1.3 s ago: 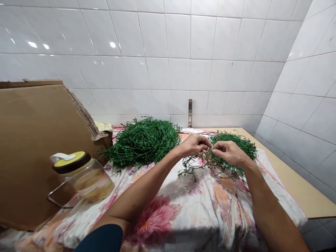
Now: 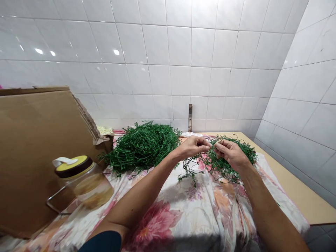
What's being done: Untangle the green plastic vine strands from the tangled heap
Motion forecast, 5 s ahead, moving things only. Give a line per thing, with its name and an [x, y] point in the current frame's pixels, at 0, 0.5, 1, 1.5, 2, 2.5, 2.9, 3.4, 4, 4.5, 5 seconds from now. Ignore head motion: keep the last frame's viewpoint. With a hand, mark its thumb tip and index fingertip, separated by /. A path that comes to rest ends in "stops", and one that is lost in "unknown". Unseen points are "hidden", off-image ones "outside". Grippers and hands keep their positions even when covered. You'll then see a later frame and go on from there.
green plastic vine strand: [193, 164] [194, 164] [197, 165] [199, 166] [196, 164] [196, 164] [196, 165] [200, 163] [202, 165] [201, 165] [199, 166]
left hand: [212, 149]/[210, 150] [210, 149]/[209, 150] [213, 150]/[211, 152] [209, 151]/[208, 154] [211, 146]/[209, 151] [212, 144]/[213, 147] [210, 143]/[212, 144] [211, 145]/[213, 144] [209, 147]/[212, 146] stops
right hand: [216, 145]/[217, 149] [213, 147]/[216, 145] [213, 146]/[216, 145] [213, 149]/[215, 149] [217, 142]/[216, 141] [212, 146]/[212, 147] [213, 144]/[214, 148] [215, 142]/[216, 151] [215, 143]/[214, 149] [213, 146]/[216, 150] [214, 150]/[217, 153]

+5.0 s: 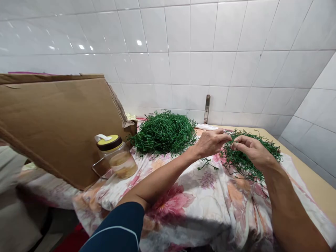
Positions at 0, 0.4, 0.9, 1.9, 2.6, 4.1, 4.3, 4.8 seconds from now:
green plastic vine strand: [214, 157] [216, 157] [206, 152] [212, 152] stops
left hand: [229, 141]/[231, 141] [227, 143]/[224, 145] [216, 139]/[215, 142] [226, 141]/[225, 142] [227, 140]/[223, 144] [229, 138]/[226, 140] [229, 139]/[225, 142] [230, 139]/[225, 143]
right hand: [232, 143]/[234, 146] [229, 146]/[231, 150] [236, 143]/[238, 147] [229, 142]/[229, 144] [229, 142]/[228, 143] [230, 139]/[228, 142] [233, 138]/[232, 143] [229, 140]/[228, 142]

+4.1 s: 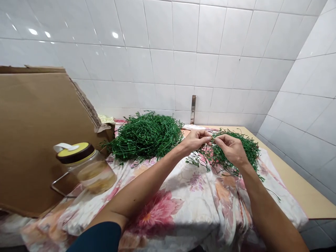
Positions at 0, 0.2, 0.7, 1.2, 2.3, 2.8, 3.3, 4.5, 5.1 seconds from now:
green plastic vine strand: [200, 155] [199, 155] [200, 155] [202, 156] [206, 150] stops
left hand: [215, 139]/[212, 140] [215, 140]/[211, 143] [216, 140]/[211, 144] [214, 141]/[211, 143] [213, 136]/[211, 141] [213, 138]/[211, 138] [214, 137]/[211, 140] [210, 136]/[209, 140] [211, 133]/[207, 138]
right hand: [216, 139]/[214, 142] [218, 138]/[217, 142] [215, 140]/[214, 142] [215, 140]/[216, 142] [228, 134]/[227, 136] [226, 135]/[223, 137] [234, 132]/[232, 131] [215, 141]/[215, 143] [211, 142]/[211, 143]

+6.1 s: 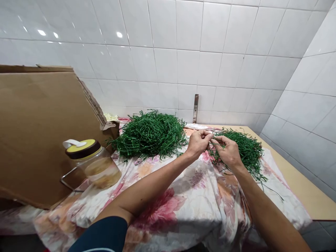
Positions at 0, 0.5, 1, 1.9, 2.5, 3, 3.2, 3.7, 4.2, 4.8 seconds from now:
green plastic vine strand: [209, 150] [209, 151] [200, 148] [209, 152] [206, 152] [199, 147] [201, 148] [208, 150] [208, 150] [205, 158]
left hand: [216, 133]/[212, 137] [214, 136]/[213, 139] [207, 134]/[204, 138] [220, 140]/[215, 142] [209, 137]/[207, 140] [211, 132]/[205, 135] [213, 135]/[209, 139] [216, 136]/[212, 141] [215, 141]/[213, 142] [217, 136]/[211, 141]
right hand: [212, 140]/[212, 140] [212, 140]/[213, 144] [204, 147]/[205, 151] [214, 140]/[212, 137] [210, 146]/[216, 154] [236, 136]/[239, 130] [233, 134]/[231, 130] [215, 143]/[215, 144] [225, 136]/[224, 139] [222, 138]/[221, 141]

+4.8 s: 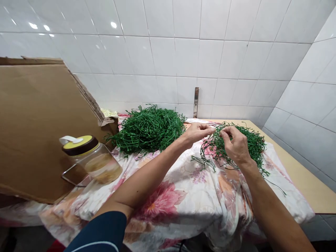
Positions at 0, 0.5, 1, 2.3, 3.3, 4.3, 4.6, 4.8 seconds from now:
green plastic vine strand: [206, 153] [205, 151] [198, 156] [195, 152] [196, 156] [194, 155] [196, 154] [199, 156]
left hand: [218, 130]/[211, 136] [214, 130]/[212, 132] [216, 132]/[213, 135] [212, 133]/[210, 137] [211, 140]/[211, 144] [213, 132]/[210, 135] [215, 129]/[210, 134] [219, 132]/[214, 136]
right hand: [223, 132]/[222, 135] [215, 137]/[217, 138] [217, 135]/[215, 134] [219, 135]/[221, 141] [219, 138]/[218, 139] [240, 130]/[237, 124] [217, 136]/[213, 133] [215, 136]/[212, 137]

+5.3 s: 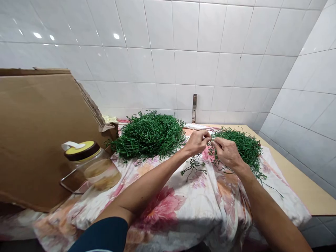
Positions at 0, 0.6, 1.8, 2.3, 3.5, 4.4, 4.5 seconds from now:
green plastic vine strand: [197, 160] [194, 153] [195, 155] [195, 155] [197, 151] stops
left hand: [211, 139]/[212, 141] [207, 131]/[205, 135] [215, 137]/[212, 139] [213, 142]/[214, 140] [211, 137]/[211, 134] [211, 141]/[212, 136] [211, 142]/[212, 136]
right hand: [214, 142]/[216, 149] [217, 141]/[215, 143] stops

